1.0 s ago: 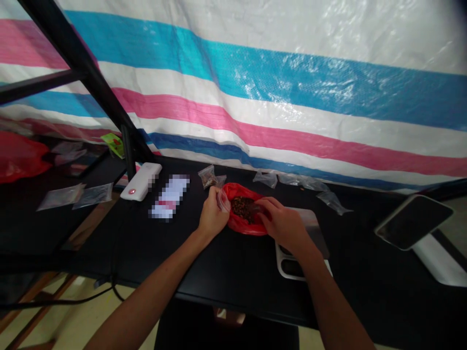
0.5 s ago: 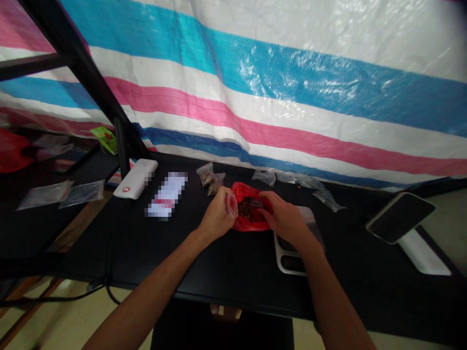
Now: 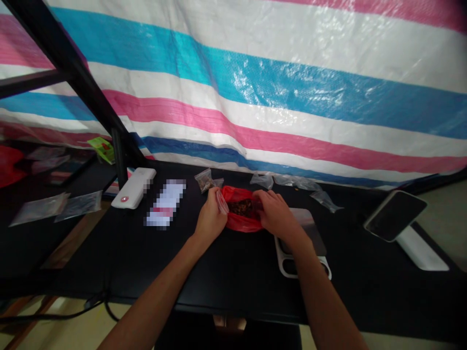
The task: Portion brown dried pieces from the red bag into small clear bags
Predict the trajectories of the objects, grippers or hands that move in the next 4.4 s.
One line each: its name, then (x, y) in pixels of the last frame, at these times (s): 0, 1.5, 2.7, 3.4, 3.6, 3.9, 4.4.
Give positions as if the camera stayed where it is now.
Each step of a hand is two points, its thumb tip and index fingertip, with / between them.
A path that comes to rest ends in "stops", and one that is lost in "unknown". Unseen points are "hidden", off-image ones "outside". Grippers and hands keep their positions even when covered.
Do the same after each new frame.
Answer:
small clear zip bag: (221, 202) (216, 197) (225, 211) (219, 206) (220, 206) (203, 213) (202, 210)
small clear plastic scoop cup: (256, 204) (247, 199) (233, 209) (257, 191) (254, 196) (266, 188) (250, 209)
left hand: (222, 205)/(222, 190) (230, 198)/(222, 185) (235, 214)/(233, 201) (235, 207)/(221, 202) (230, 212)/(223, 204) (220, 198)/(211, 196) (220, 198)/(212, 202)
right hand: (263, 210)/(252, 201) (250, 205)/(247, 193) (241, 215)/(226, 209) (259, 198)/(254, 186) (258, 201)/(251, 189) (267, 196)/(263, 181) (260, 215)/(243, 210)

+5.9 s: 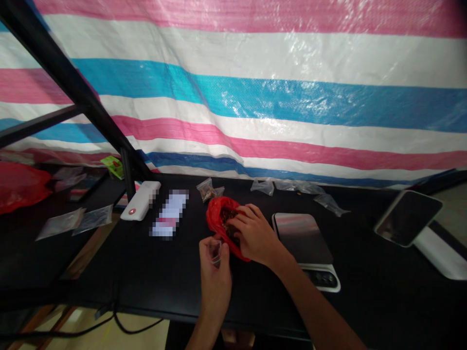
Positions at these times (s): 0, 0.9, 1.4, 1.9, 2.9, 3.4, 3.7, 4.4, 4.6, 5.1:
red plastic bag of brown dried pieces: (225, 224) (231, 224) (231, 224) (231, 224) (234, 226) (235, 237) stops
small clear zip bag: (216, 255) (228, 227) (222, 226) (204, 216) (210, 220) (206, 217) (222, 226) (222, 230) (220, 228) (220, 223)
small clear plastic scoop cup: (233, 229) (229, 225) (225, 222) (245, 216) (238, 219) (235, 219) (230, 224) (226, 230) (224, 226) (227, 222)
left hand: (223, 242)/(218, 244) (236, 230)/(233, 217) (231, 228)/(225, 212) (211, 212)/(208, 207) (222, 218)/(214, 215) (217, 213)/(209, 206) (232, 228)/(227, 218) (228, 226)/(225, 224) (227, 226)/(225, 224) (227, 222)/(223, 219)
right hand: (237, 235)/(227, 226) (245, 226)/(225, 219) (234, 227)/(220, 212) (255, 222)/(239, 210) (244, 225)/(233, 216) (242, 225)/(232, 214) (235, 225)/(226, 218) (232, 227)/(219, 223) (227, 232)/(221, 223) (236, 225)/(223, 219)

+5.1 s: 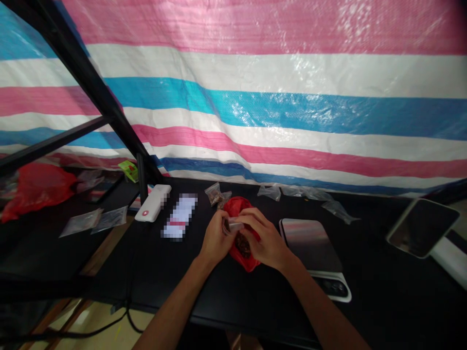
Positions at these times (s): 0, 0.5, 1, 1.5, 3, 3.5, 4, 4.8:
small clear zip bag: (228, 226) (228, 229) (220, 228) (237, 231) (237, 230) (235, 232) (239, 229) (234, 229)
small clear plastic scoop cup: (236, 225) (247, 226) hidden hidden (250, 223) stops
left hand: (235, 226)/(231, 222) (233, 223)/(230, 224) (227, 222)/(220, 220) (237, 230)/(241, 225) (235, 231)/(245, 220) (240, 233)/(237, 219) (236, 235)/(238, 224) (239, 230)/(237, 226)
right hand: (244, 228)/(232, 222) (258, 228)/(243, 225) (230, 245)/(228, 239) (253, 223)/(251, 225) (262, 210)/(256, 209) (243, 232)/(236, 232) (258, 216)/(252, 209) (256, 226)/(247, 219)

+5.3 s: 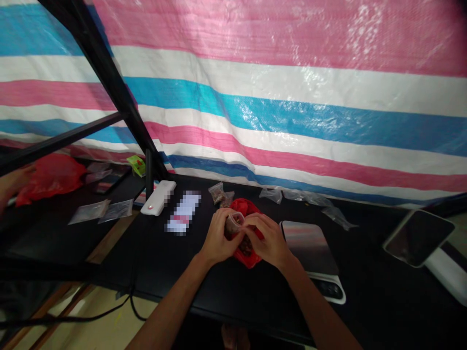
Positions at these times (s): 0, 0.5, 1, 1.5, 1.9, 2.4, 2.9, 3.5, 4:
small clear zip bag: (234, 225) (242, 230) (324, 242) (316, 247) (315, 247) (315, 247) (311, 245) (256, 233) (256, 233)
left hand: (242, 231)/(238, 215) (237, 233)/(241, 225) (230, 218)/(232, 211) (217, 213)/(218, 224) (215, 216)/(217, 214) (217, 214)/(219, 216) (217, 214)/(221, 216) (216, 214)/(220, 216) (221, 216)/(224, 217)
right hand: (245, 228)/(243, 231) (240, 242)/(243, 223) (319, 251)/(320, 234) (332, 251)/(338, 232) (369, 262)/(369, 251) (362, 260)/(360, 250) (305, 247)/(315, 224) (258, 240)/(248, 217) (255, 238)/(247, 220)

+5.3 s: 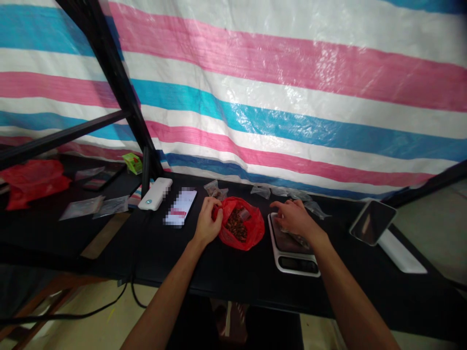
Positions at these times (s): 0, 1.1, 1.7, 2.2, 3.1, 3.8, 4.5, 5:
small clear zip bag: (290, 230) (292, 229) (265, 222) (246, 219) (297, 233) stops
right hand: (279, 216)/(270, 208) (291, 234)/(293, 209) (262, 225)/(255, 215) (245, 221)/(236, 208) (294, 237)/(291, 215) (333, 242)/(329, 236) (329, 242)/(324, 235) (330, 242)/(324, 236)

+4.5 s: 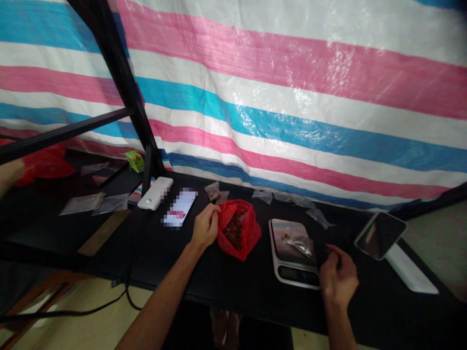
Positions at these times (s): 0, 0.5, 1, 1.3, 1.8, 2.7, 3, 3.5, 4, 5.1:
small clear zip bag: (299, 244) (299, 244) (299, 244) (299, 244) (300, 241) (249, 229) (249, 230) (299, 235) (294, 246) (294, 244)
left hand: (215, 212)/(221, 215) (214, 212)/(221, 214) (216, 213)/(222, 215) (216, 213)/(222, 215) (216, 213)/(222, 216) (216, 216)/(219, 206) (216, 217)/(220, 207) (219, 217)/(223, 208) stops
right hand: (334, 255)/(328, 247) (335, 255)/(328, 248) (335, 255)/(328, 247) (336, 256)/(329, 249) (296, 244)/(296, 232) (248, 231)/(242, 228) (244, 231)/(239, 222) (288, 235)/(289, 221) (323, 247)/(330, 232) (301, 247)/(304, 233)

